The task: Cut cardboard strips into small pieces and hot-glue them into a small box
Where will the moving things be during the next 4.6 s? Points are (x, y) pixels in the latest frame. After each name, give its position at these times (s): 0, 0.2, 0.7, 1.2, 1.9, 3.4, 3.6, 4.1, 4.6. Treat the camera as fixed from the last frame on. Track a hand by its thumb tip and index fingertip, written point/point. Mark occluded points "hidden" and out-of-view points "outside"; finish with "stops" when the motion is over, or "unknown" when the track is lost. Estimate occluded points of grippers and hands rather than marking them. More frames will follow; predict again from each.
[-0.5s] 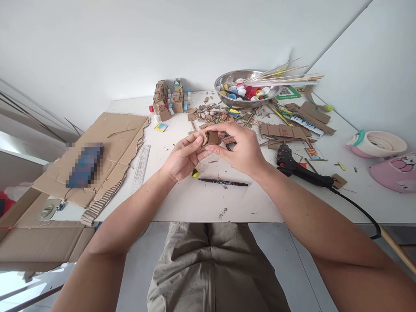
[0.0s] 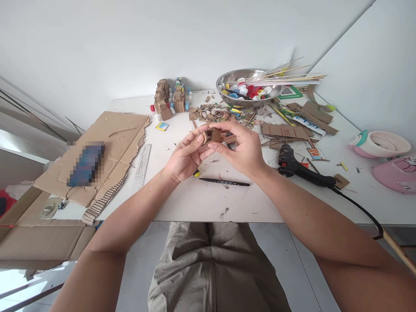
folded cardboard strip: (216, 135) (216, 136) (214, 138) (215, 139) (216, 139) (215, 142) (215, 142) (212, 140) (204, 142)
folded cardboard strip: (209, 135) (208, 136) (208, 138) (210, 139) (209, 139) (210, 141) (210, 141) (205, 139) (197, 142)
left hand: (206, 134)/(204, 128) (206, 135)/(203, 127) (207, 138)/(202, 127) (208, 142)/(205, 123) (211, 141)/(209, 123) (214, 143)/(209, 132) (213, 143)/(208, 132) (205, 139)/(203, 132) (201, 138)/(199, 133)
right hand: (204, 142)/(201, 129) (204, 143)/(198, 131) (206, 144)/(196, 133) (205, 147)/(200, 136) (204, 146)/(197, 133) (206, 149)/(198, 140) (205, 149)/(197, 140) (204, 150)/(196, 124) (206, 147)/(199, 134)

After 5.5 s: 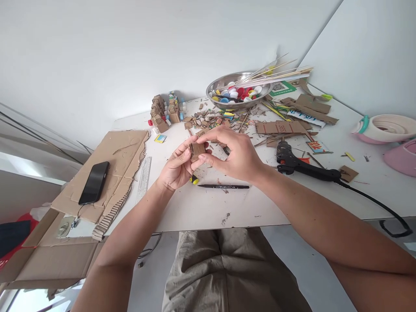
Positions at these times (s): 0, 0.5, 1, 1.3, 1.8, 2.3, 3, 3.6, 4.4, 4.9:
folded cardboard strip: (199, 151) (201, 150) (202, 149) (203, 149) (204, 150) (205, 149) (206, 147) (206, 146) (203, 143) (205, 142)
folded cardboard strip: (193, 151) (195, 150) (196, 149) (198, 149) (198, 150) (199, 149) (200, 148) (201, 148) (198, 143) (200, 143)
black hot glue gun: (292, 163) (292, 163) (292, 163) (292, 163) (292, 163) (292, 163) (292, 163) (292, 163) (292, 163) (280, 163)
right hand: (197, 153)/(192, 147) (195, 154)/(194, 148) (198, 152)/(188, 145) (198, 153)/(188, 145) (198, 154)/(189, 147) (200, 154)/(190, 147) (201, 153)/(192, 147) (201, 152)/(193, 145) (211, 133)/(208, 121) unknown

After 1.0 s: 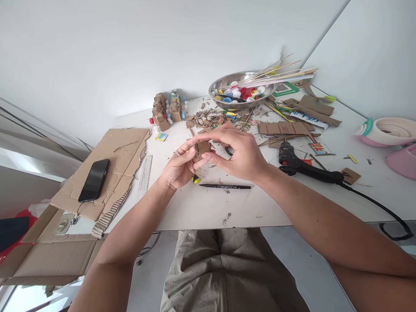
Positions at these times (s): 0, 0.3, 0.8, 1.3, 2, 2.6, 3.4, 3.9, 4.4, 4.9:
folded cardboard strip: (204, 148) (206, 148) (206, 149) (207, 148) (208, 146) (209, 146) (205, 142) (207, 141) (210, 144) (212, 146)
folded cardboard strip: (198, 148) (200, 148) (200, 149) (202, 148) (203, 147) (203, 147) (200, 142) (202, 142) (205, 145) (208, 146)
black hot glue gun: (294, 163) (294, 163) (294, 163) (294, 163) (294, 163) (294, 163) (294, 163) (283, 163) (268, 162) (248, 162)
right hand: (200, 151)/(191, 143) (200, 152)/(190, 144) (200, 154)/(192, 146) (203, 154)/(192, 146) (203, 152)/(194, 146) (203, 151)/(195, 144) (214, 133)/(211, 120) unknown

